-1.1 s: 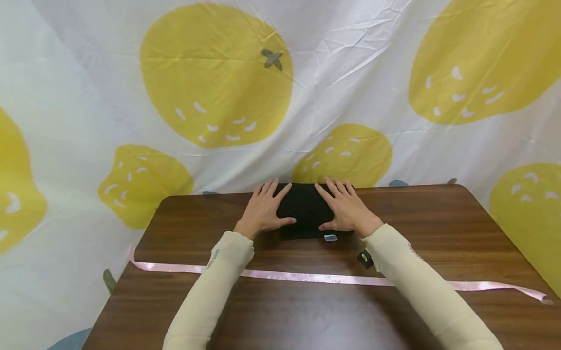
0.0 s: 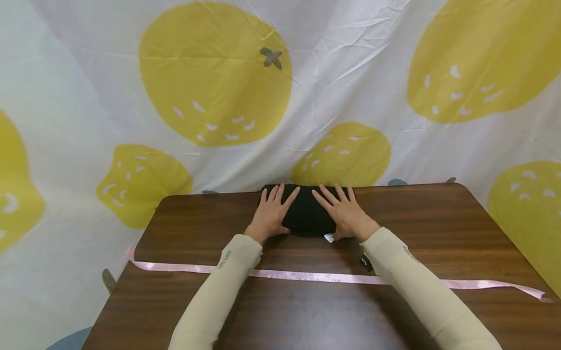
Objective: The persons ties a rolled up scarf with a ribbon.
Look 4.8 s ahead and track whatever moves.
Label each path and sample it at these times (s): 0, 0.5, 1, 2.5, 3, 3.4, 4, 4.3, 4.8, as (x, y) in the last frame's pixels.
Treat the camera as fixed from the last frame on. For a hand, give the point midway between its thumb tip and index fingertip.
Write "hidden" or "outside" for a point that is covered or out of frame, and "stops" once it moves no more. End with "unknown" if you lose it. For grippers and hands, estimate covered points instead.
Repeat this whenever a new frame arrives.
rolled black scarf: (306, 210) (307, 209) (307, 208) (308, 207) (305, 205) (302, 207) (300, 210) (297, 212) (295, 214)
left hand: (297, 208) (296, 208) (297, 205) (294, 204) (289, 201) (285, 201) (282, 202) (280, 203) unknown
right hand: (323, 214) (326, 212) (328, 207) (333, 204) (328, 207) (326, 210) (320, 220) (315, 224) (311, 230)

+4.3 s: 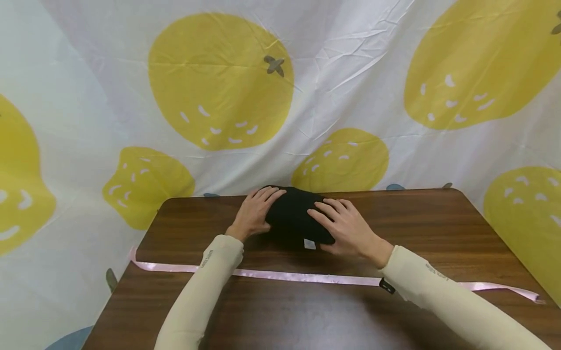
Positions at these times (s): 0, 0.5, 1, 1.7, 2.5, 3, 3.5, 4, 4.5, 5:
rolled black scarf: (297, 214) (295, 216) (299, 216) (307, 216) (306, 225) (307, 236) (317, 245) (318, 251) stops
right hand: (315, 225) (311, 231) (310, 236) (308, 244) (302, 258) (305, 266) (311, 274) (307, 284) (301, 288) (292, 290)

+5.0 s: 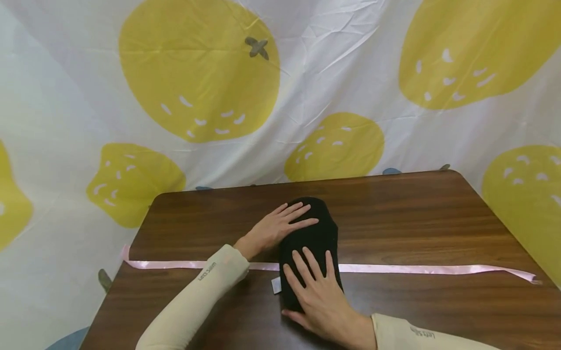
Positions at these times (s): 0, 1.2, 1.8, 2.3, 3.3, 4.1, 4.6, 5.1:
rolled black scarf: (311, 247) (308, 250) (305, 259) stops
pink satin ribbon: (345, 267) (345, 267) (345, 267) (345, 267) (345, 267) (328, 279) (328, 273) (330, 270)
right hand: (286, 283) (282, 289) (303, 250) (335, 234) (347, 260) (348, 262) (350, 255) (349, 252)

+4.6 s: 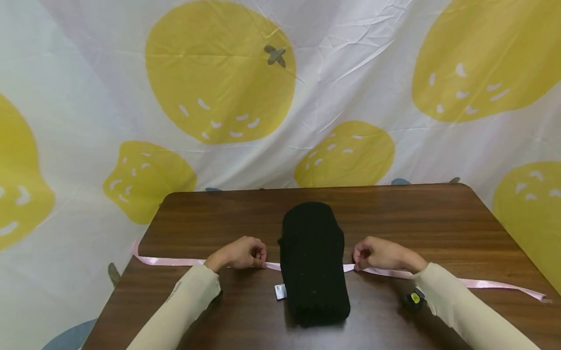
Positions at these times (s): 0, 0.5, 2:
pink satin ribbon: (349, 267) (349, 265) (350, 256)

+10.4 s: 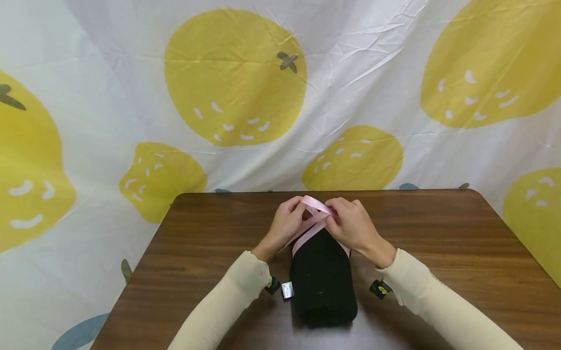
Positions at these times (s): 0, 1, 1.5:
left hand: (313, 203) (305, 197) (301, 197)

